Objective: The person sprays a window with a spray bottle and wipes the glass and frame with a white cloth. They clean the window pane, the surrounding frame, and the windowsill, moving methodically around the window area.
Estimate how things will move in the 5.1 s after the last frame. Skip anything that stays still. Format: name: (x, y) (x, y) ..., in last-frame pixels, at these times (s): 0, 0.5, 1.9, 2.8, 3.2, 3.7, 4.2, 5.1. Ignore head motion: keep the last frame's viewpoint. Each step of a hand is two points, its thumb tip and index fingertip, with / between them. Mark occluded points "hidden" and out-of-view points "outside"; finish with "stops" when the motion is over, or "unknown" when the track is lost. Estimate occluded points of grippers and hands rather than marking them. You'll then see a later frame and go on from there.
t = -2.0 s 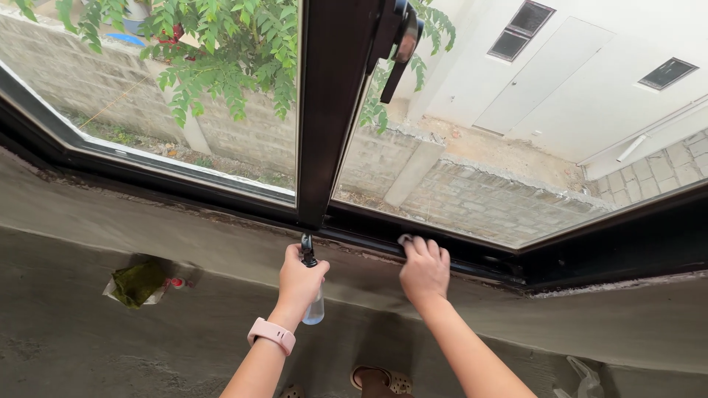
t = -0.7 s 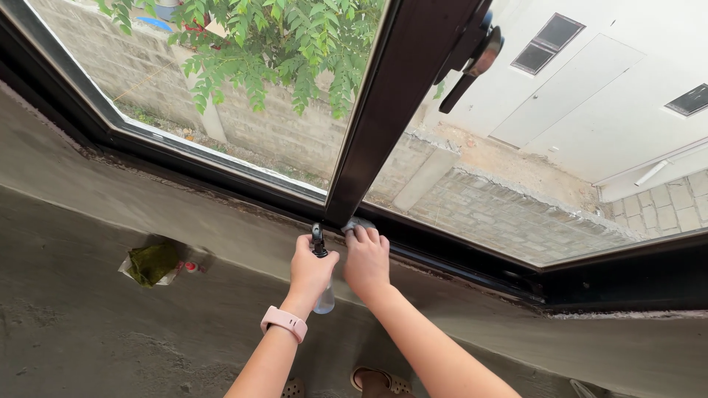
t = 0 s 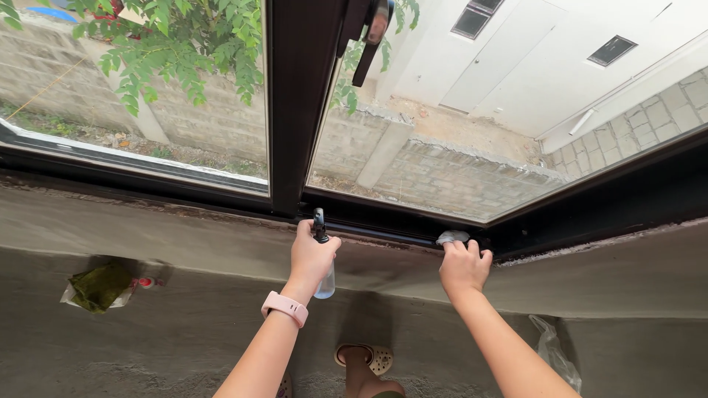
clear spray bottle with black nozzle: (323, 256) (318, 259) (370, 239) (369, 240) (370, 240) (369, 241) (367, 241) (343, 249)
small white cloth: (452, 238) (368, 216) (458, 254) (455, 250) (453, 249) (456, 252) (447, 251) (425, 224)
left hand: (333, 243)/(323, 230) (327, 243)/(316, 232) (381, 249)/(372, 244) (383, 250)/(372, 242) (384, 251)/(374, 244) (382, 252)/(372, 245) (382, 251)/(372, 245) (362, 246)/(354, 245)
right hand: (450, 252)/(444, 249) (356, 236)/(358, 236) (456, 257)/(449, 256) (444, 265)/(435, 254) (439, 265)/(430, 253) (443, 267)/(434, 255) (436, 267)/(426, 254) (418, 222)/(416, 220)

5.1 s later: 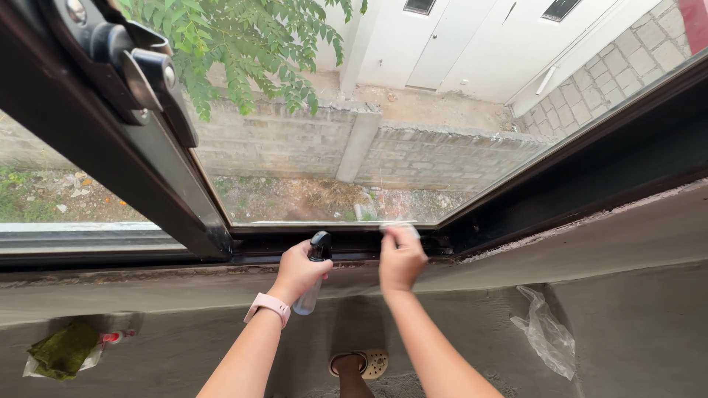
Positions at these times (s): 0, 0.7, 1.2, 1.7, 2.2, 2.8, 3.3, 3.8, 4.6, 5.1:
clear spray bottle with black nozzle: (314, 271) (315, 271) (315, 271) (315, 271) (313, 271) (312, 276) (311, 277) (216, 311) (154, 293) (104, 292)
small white cloth: (398, 229) (386, 226) (400, 230) (362, 233) (336, 228) (371, 232) (346, 235) (282, 243) (253, 216) (241, 222)
left hand: (334, 264)/(326, 264) (335, 264)/(328, 264) (334, 265)/(327, 266) (336, 264)/(328, 264) (339, 264)/(328, 265) (333, 270)/(325, 269) (329, 270)/(324, 268) (230, 298)/(225, 290) (163, 280)/(159, 270) (111, 285)/(109, 273)
right hand: (391, 228)/(388, 226) (383, 232)/(380, 228) (400, 232)/(399, 231) (362, 234)/(360, 232) (336, 235)/(331, 230) (373, 238)/(366, 234) (350, 241)/(343, 238) (297, 260)/(283, 245) (252, 230)/(240, 229) (242, 233)/(233, 230)

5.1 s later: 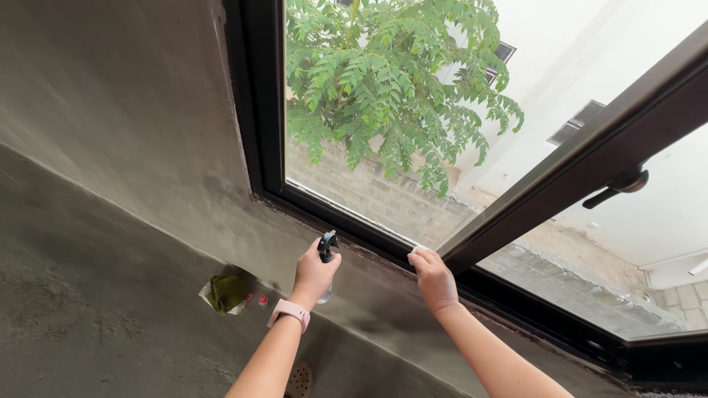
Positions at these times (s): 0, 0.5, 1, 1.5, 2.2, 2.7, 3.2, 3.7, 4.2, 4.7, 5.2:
clear spray bottle with black nozzle: (326, 261) (294, 239) (256, 218) (273, 200) (388, 217) (435, 224) (485, 225) (502, 228) (522, 238) (453, 209) (363, 216)
small white cloth: (417, 253) (341, 229) (293, 196) (289, 176) (422, 206) (471, 222) (525, 226) (547, 228) (569, 241) (488, 206) (384, 199)
black-framed sliding window panel: (442, 116) (442, 116) (442, 116) (442, 116) (442, 116) (387, 65) (480, 87) (617, 130) outside (506, 196) (506, 196)
left hand: (334, 258)/(332, 250) (302, 232)/(302, 224) (264, 215)/(264, 208) (292, 196)/(288, 183) (404, 216)/(406, 194) (453, 228)/(457, 197) (500, 229)/(504, 211) (518, 231)/(518, 210) (538, 242)/(543, 223) (467, 208)/(466, 188) (380, 208)/(372, 185)
right hand: (415, 261)/(409, 256) (339, 242)/(335, 244) (295, 219)/(291, 221) (298, 195)/(291, 182) (483, 194)/(524, 180) (466, 200)/(545, 181) (535, 228)/(617, 211) (620, 259)/(695, 240) outside (634, 263)/(667, 240) (379, 223)/(387, 189)

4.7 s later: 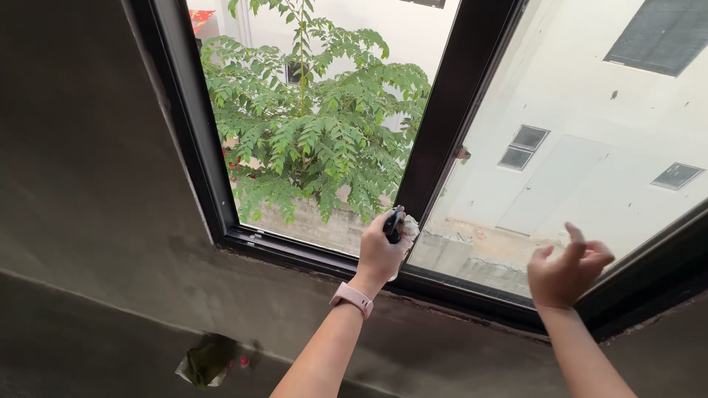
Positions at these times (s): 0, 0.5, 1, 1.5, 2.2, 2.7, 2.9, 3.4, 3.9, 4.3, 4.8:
clear spray bottle with black nozzle: (394, 235) (320, 256) (265, 262) (273, 258) (275, 270) stops
small white cloth: (409, 229) (324, 239) (334, 251) (294, 247) (280, 248) (276, 239) stops
left hand: (405, 232)/(402, 215) (334, 247)/(324, 227) (269, 257)/(267, 249) (275, 257)/(275, 250) (282, 265)/(273, 255) (284, 268)/(275, 257) stops
right hand: (554, 254)/(567, 229) (333, 261)/(335, 229) (349, 269)/(341, 263) (298, 276)/(287, 261) (289, 262)/(281, 253) (287, 254)/(281, 249) (280, 255)/(277, 251) (288, 258)/(288, 258) (292, 259)/(289, 258) (291, 253)/(293, 254) (355, 220)/(358, 224)

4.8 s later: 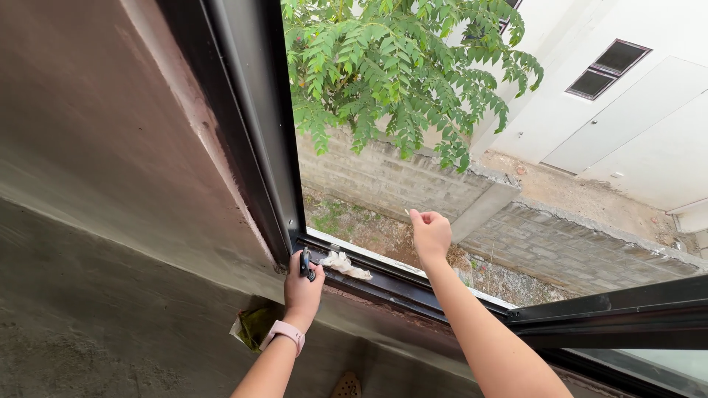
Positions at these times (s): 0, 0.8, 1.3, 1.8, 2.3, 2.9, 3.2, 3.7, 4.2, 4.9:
clear spray bottle with black nozzle: (306, 268) (304, 269) (302, 271) (313, 275) (313, 278) (308, 274) (334, 269) (343, 265) stops
small white cloth: (345, 265) (350, 268) (355, 273) (331, 263) (319, 260) (348, 275) (404, 291) (418, 289) (455, 299) (443, 294)
left hand: (318, 267)/(307, 252) (314, 268)/(304, 253) (309, 269)/(301, 254) (319, 275)/(310, 259) (323, 276)/(309, 261) (317, 273)/(306, 262) (343, 271)/(334, 260) (361, 276)/(346, 264) stops
right hand: (406, 213)/(409, 217) (363, 279)/(347, 273) (364, 283)/(348, 279) (341, 280)/(329, 277) (331, 280)/(318, 271) (365, 289)/(351, 281) (424, 307)/(405, 296) (411, 304)/(406, 293) (456, 317)/(451, 299) (444, 313)/(429, 293)

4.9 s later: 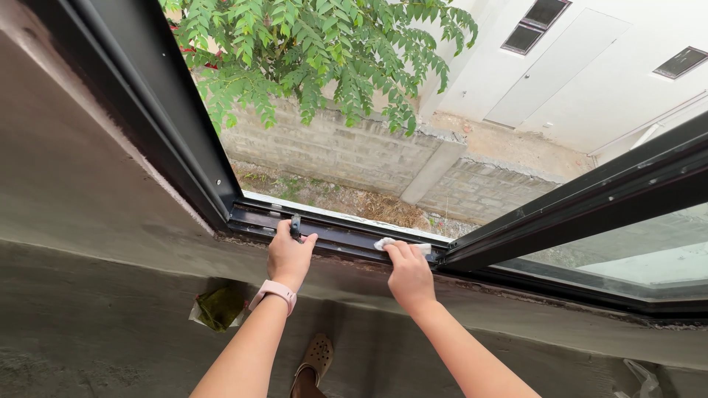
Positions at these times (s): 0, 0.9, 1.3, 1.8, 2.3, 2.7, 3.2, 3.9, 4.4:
clear spray bottle with black nozzle: (295, 231) (300, 235) (298, 236) (298, 238) (287, 249) (257, 257) (252, 260) (222, 272) (226, 267)
small white cloth: (396, 244) (333, 232) (346, 236) (357, 243) (372, 242) (340, 242) (346, 247) (290, 234) (310, 241)
left hand: (313, 237)/(298, 229) (313, 239)/(299, 231) (313, 240)/(300, 232) (313, 240)/(299, 233) (303, 246)/(292, 235) (274, 247)/(261, 239) (264, 246)/(252, 239) (227, 259)/(225, 252) (234, 252)/(233, 245)
right hand: (398, 262)/(382, 245) (331, 247)/(322, 229) (344, 258)/(336, 238) (358, 267)/(346, 244) (378, 254)/(374, 248) (339, 264)/(333, 247) (347, 270)/(336, 252) (290, 266)/(278, 241) (309, 263)/(299, 244)

